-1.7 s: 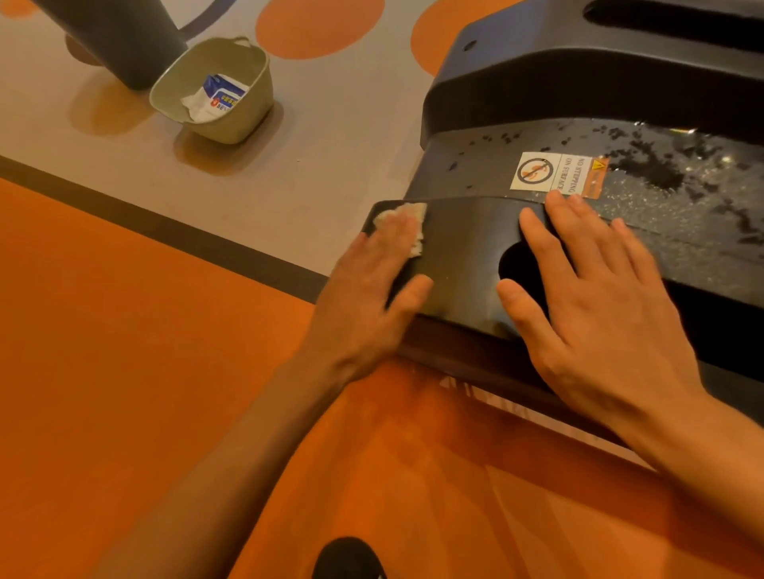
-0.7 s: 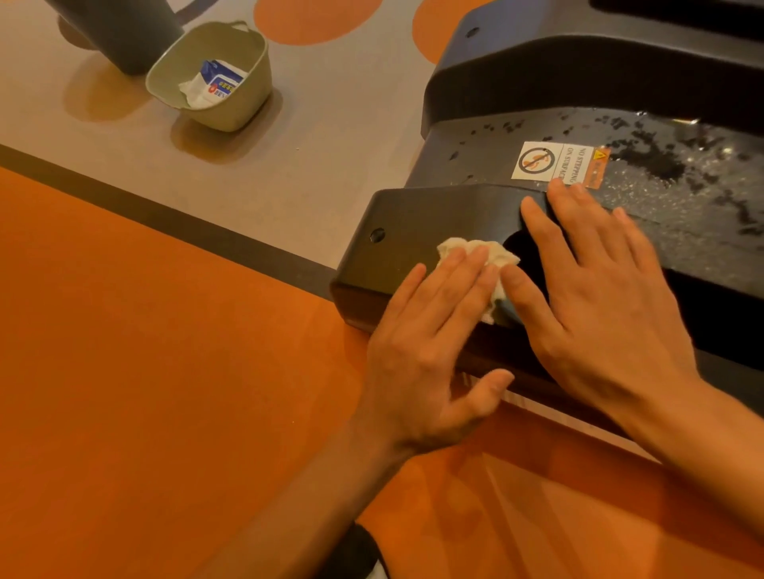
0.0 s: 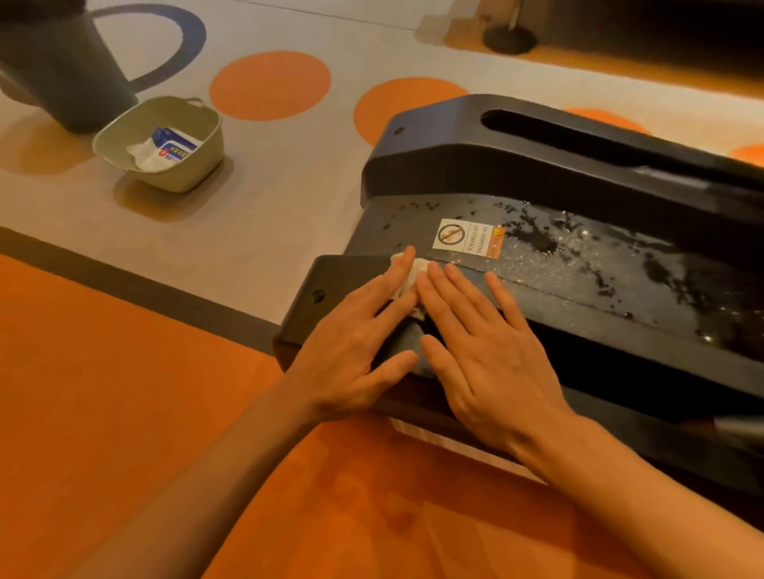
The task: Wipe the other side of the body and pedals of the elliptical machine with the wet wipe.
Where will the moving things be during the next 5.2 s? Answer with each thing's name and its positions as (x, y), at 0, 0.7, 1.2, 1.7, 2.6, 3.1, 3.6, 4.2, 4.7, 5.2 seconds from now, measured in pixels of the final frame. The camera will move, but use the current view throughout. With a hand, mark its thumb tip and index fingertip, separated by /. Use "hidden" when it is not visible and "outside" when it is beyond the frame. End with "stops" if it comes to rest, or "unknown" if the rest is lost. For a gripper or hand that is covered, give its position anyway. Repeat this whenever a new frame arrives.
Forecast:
crumpled white wet wipe: (413, 275) (472, 270) (618, 305) (679, 324) outside outside outside (748, 352) outside (667, 324)
left hand: (421, 340)/(419, 268) (429, 325)/(418, 253) (449, 348)/(450, 267) (444, 348)/(451, 267) (530, 388)/(553, 300) (571, 394)/(585, 305) (572, 395)/(583, 306) (576, 398)/(585, 309) (581, 398)/(585, 310) (589, 406)/(594, 316)
right hand: (424, 328)/(424, 274) (456, 328)/(472, 260) (576, 344)/(611, 294) (649, 376)/(663, 318) (743, 368)/outside outside outside outside/(722, 379) (720, 385)/(758, 349) (660, 339)/(640, 336)

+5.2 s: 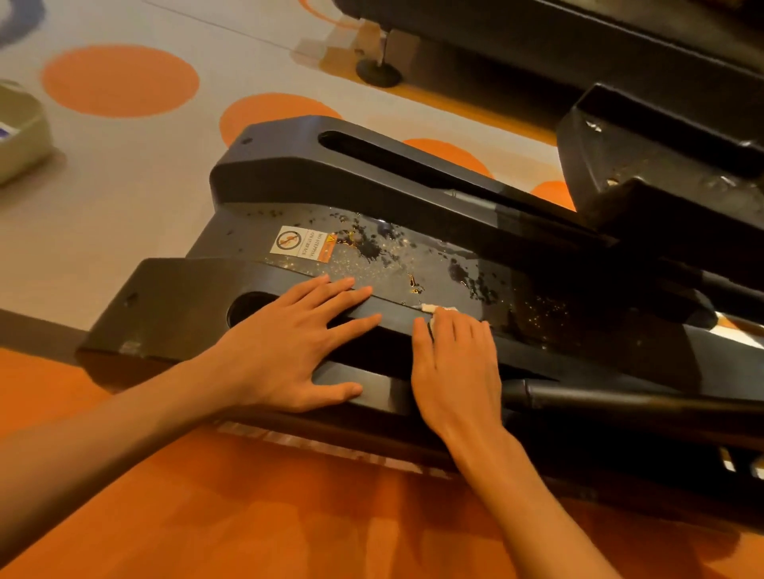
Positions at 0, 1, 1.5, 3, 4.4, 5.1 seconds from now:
crumpled white wet wipe: (437, 312) (628, 410) (584, 376) (509, 379) (664, 385) (574, 368)
left hand: (366, 381)/(382, 306) (415, 402)/(432, 324) (417, 401)/(435, 326) (424, 419)/(437, 335) (406, 427)/(424, 345) (412, 422)/(425, 344)
right hand: (422, 322)/(429, 324) (669, 459)/(650, 426) (561, 424)/(576, 378) (515, 410)/(479, 399) (633, 422)/(661, 394) (529, 392)/(564, 374)

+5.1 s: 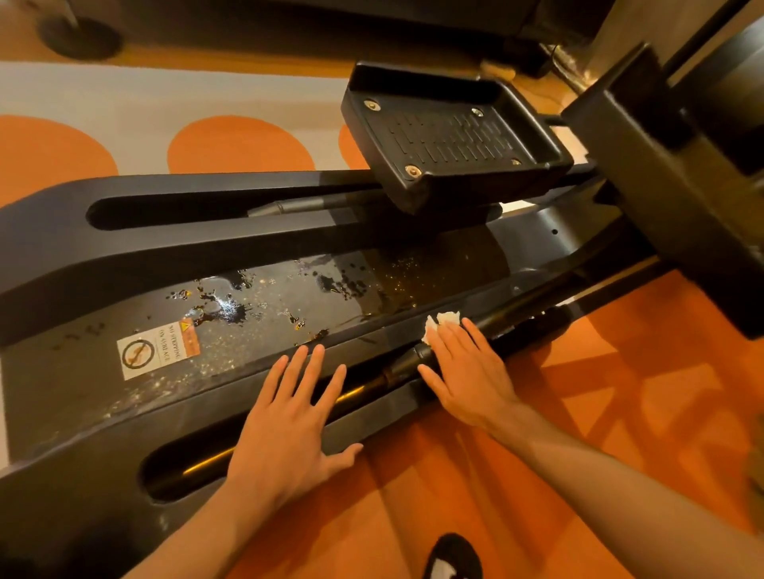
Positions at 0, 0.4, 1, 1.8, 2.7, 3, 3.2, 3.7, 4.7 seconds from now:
crumpled white wet wipe: (442, 324) (472, 296) (507, 288) (442, 303) (423, 303) (408, 318) (447, 300) (489, 281) (441, 298)
left hand: (361, 444)/(334, 372) (361, 444)/(334, 374) (358, 442)/(333, 370) (364, 440)/(320, 361) stops
right hand: (423, 361)/(437, 327) (431, 281)/(453, 312) (459, 268)/(480, 285) (413, 302)/(419, 312) (387, 316)/(402, 318) (360, 343)/(398, 315) (396, 303)/(447, 303) (445, 276)/(467, 280) (380, 308)/(416, 326)

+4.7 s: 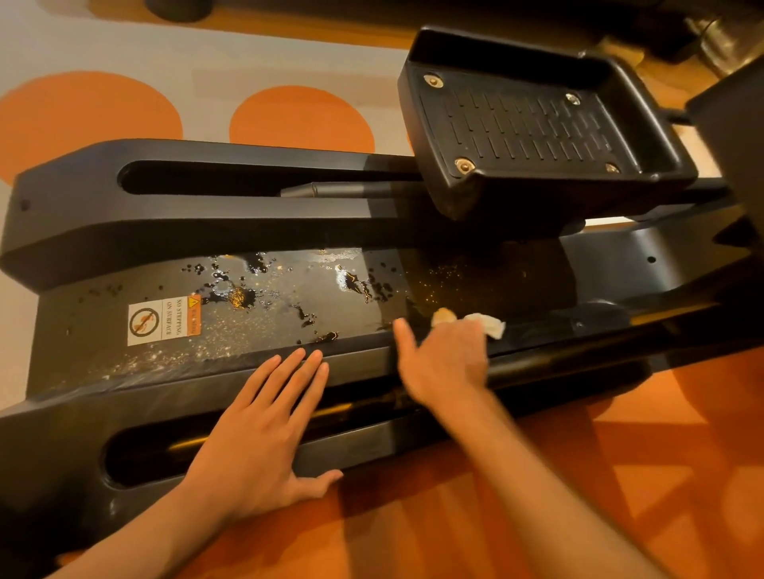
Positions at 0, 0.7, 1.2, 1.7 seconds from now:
crumpled white wet wipe: (474, 324) (475, 330) (469, 319) (374, 339)
left hand: (342, 471)/(319, 369) (344, 471)/(319, 368) (344, 469)/(318, 368) (284, 493)/(288, 395)
right hand: (397, 322)/(440, 348) (404, 327)/(469, 337) (442, 309)/(435, 315) (392, 352)/(362, 338)

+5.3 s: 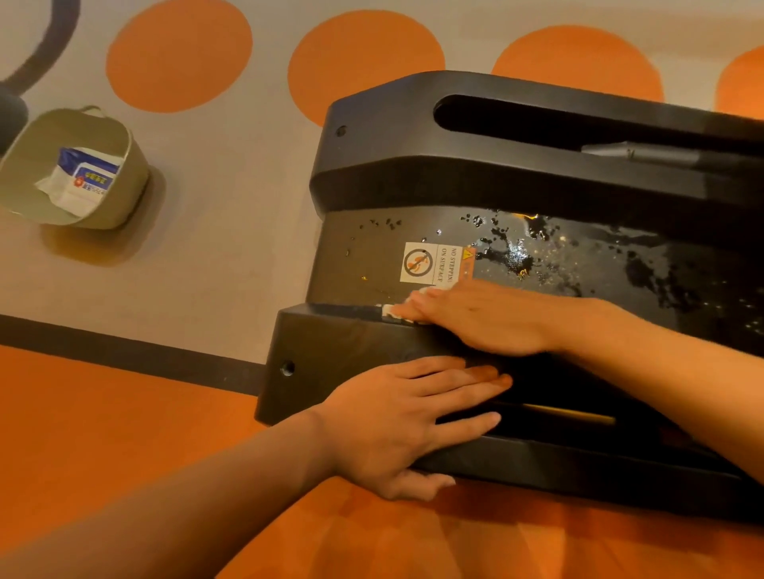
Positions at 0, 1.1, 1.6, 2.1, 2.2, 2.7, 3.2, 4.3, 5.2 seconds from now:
crumpled white wet wipe: hidden hidden hidden (385, 300) (421, 304) (459, 306) (534, 328) hidden (751, 309)
left hand: (454, 463)/(491, 395) (453, 461)/(494, 400) (449, 461)/(483, 401) (454, 464)/(487, 404) (451, 460)/(485, 398) (452, 463)/(483, 405) (465, 490)/(494, 406) unknown

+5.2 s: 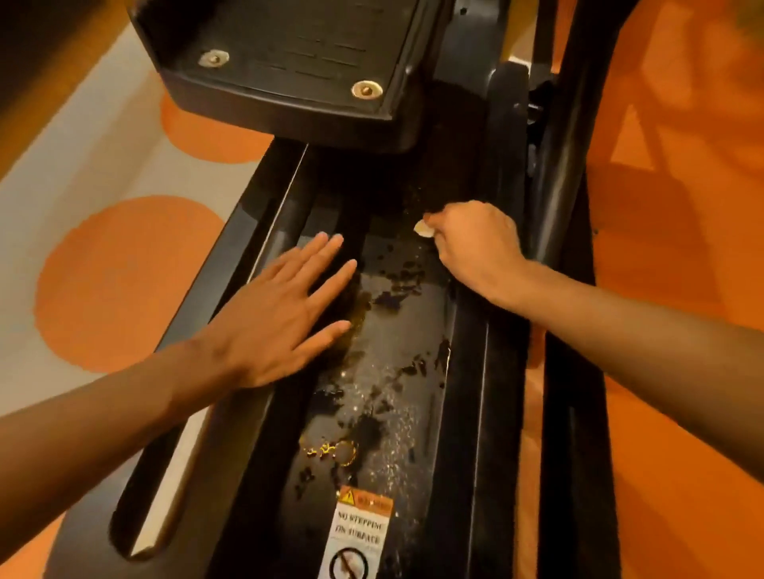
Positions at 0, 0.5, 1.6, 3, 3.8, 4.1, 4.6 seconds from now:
crumpled white wet wipe: (425, 228) (449, 265) (441, 163) (402, 263) (403, 136) (397, 134) (394, 139)
left hand: (351, 320)/(350, 257) (352, 306)/(334, 223) (352, 296)/(333, 222) (349, 296)/(336, 225) (346, 284)/(337, 225) stops
right hand: (442, 227)/(431, 221) (425, 294)/(462, 266) (417, 187)/(447, 163) (371, 321)/(410, 248) (410, 158)/(401, 135) (395, 156)/(390, 125) (408, 168)/(393, 146)

